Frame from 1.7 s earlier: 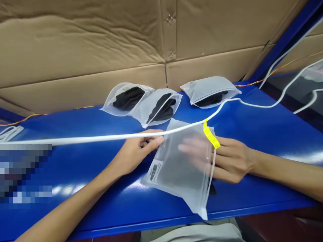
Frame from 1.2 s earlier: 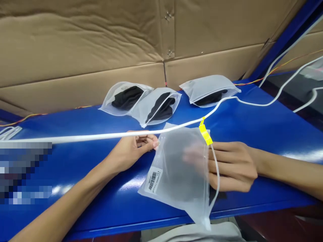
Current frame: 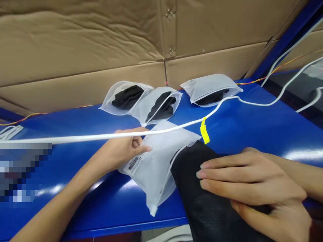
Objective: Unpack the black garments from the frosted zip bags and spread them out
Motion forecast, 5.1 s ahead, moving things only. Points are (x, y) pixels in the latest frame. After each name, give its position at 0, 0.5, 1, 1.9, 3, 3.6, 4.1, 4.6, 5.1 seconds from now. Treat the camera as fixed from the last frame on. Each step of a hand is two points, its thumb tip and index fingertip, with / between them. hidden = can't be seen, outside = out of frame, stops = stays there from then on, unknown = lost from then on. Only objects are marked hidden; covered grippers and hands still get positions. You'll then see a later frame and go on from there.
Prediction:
frosted zip bag with barcode label: (157, 160) (165, 165) (153, 166) (84, 157) (93, 150) stops
black garment with orange logo: (212, 192) (216, 191) (211, 169) (195, 146) (186, 149) (185, 146) (187, 141) (194, 132) (194, 134)
left hand: (153, 146)/(145, 146) (174, 179)/(182, 144) (171, 169)/(175, 139) (123, 130)/(124, 122) (170, 167)/(173, 173) (169, 160)/(185, 158) (154, 165)/(174, 158) (146, 142)/(147, 145) (138, 144)/(147, 139)
right hand: (225, 182)/(203, 187) (226, 179)/(207, 185) (217, 176)/(212, 176) (207, 137)/(196, 128) (202, 129)/(199, 118) (195, 160)/(181, 142) (206, 130)/(206, 125) (218, 102)/(209, 105) (212, 117)/(211, 94)

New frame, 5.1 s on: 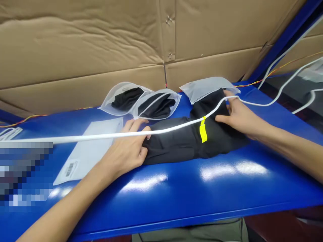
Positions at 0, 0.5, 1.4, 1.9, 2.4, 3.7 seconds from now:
black garment with orange logo: (194, 134) (188, 139) (185, 135) (182, 139) (192, 149) (195, 169)
left hand: (139, 145)/(148, 140) (146, 137)/(136, 143) (140, 131)/(142, 122) (143, 134)/(136, 140) (135, 170)/(116, 174) (171, 203)/(187, 153)
right hand: (211, 118)/(210, 96) (208, 118)/(208, 107) (212, 112)/(211, 103) (216, 119)/(212, 117) (303, 163)/(283, 181) (206, 159)/(188, 137)

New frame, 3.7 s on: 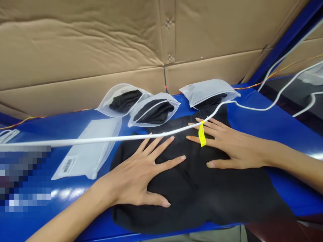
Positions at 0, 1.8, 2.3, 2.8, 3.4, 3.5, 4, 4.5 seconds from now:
frosted zip bag with Rockbros logo: (123, 100) (126, 100) hidden hidden (130, 106) (124, 106) (128, 102) (170, 135)
black garment with white logo: (125, 101) (128, 102) hidden hidden (131, 104) (126, 104) (131, 97) (174, 142)
left hand: (170, 210)/(186, 158) (128, 126)/(120, 107) unknown

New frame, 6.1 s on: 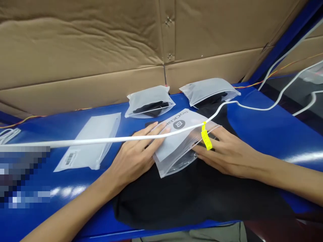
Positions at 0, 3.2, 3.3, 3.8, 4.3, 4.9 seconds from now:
frosted zip bag with Rockbros logo: (179, 138) (97, 130) (92, 132) stops
black garment with white logo: (181, 145) (189, 157) (188, 156) (181, 152) (182, 143) (182, 135)
left hand: (153, 145)/(170, 131) (92, 118)/(85, 110) (88, 115)/(83, 108) (168, 158)/(165, 134) (169, 154)/(165, 127) (166, 146)/(164, 123)
right hand: (199, 153)/(190, 148) (215, 163)/(203, 163) (214, 162)/(200, 162) (203, 159)/(190, 143) (201, 149)/(193, 132) (207, 138)/(197, 127)

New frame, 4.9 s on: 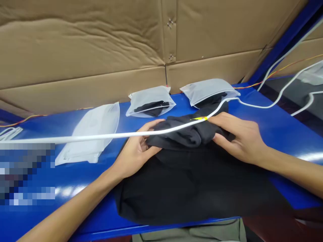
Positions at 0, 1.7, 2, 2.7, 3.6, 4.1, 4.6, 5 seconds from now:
black garment with white logo: (183, 133) (174, 139) (178, 138) (187, 135) (182, 137) (183, 137) (183, 137) (188, 135)
left hand: (168, 144)/(165, 121) (159, 134)/(157, 117) (164, 138)/(158, 117) (161, 143)/(163, 128) (141, 132)/(141, 120) (147, 130)/(140, 134) (147, 131)/(140, 132) (145, 167)/(126, 162)
right hand: (208, 136)/(198, 125) (203, 155)/(177, 166) (209, 136)/(192, 131) (218, 120)/(222, 114) (221, 125)/(215, 105) (213, 119)/(216, 111) (215, 116)/(219, 98) (243, 132)/(237, 127)

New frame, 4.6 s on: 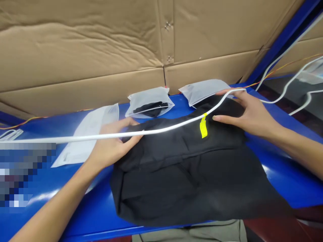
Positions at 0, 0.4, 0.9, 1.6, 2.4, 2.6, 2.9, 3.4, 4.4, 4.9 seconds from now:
black garment with white logo: (182, 138) (185, 135) (191, 169) (194, 174) stops
frosted zip bag with red slider: (149, 103) (149, 103) (149, 103) (149, 103) (149, 103) (149, 103) (149, 103) (153, 108) (172, 128) (172, 129)
folded black garment: (151, 109) (151, 109) (151, 109) (151, 109) (151, 109) (151, 109) (151, 109) (154, 113) (176, 135) (175, 135)
left hand: (145, 132)/(138, 133) (143, 168)/(125, 163) unknown
right hand: (212, 117)/(216, 98) (238, 132)/(233, 127) (283, 203)/(248, 195) (217, 188)/(189, 155) (201, 156)/(188, 134) (202, 155)/(189, 133) (201, 155)/(188, 133) (202, 154)/(189, 133) (201, 151)/(195, 139) (209, 153)/(187, 152)

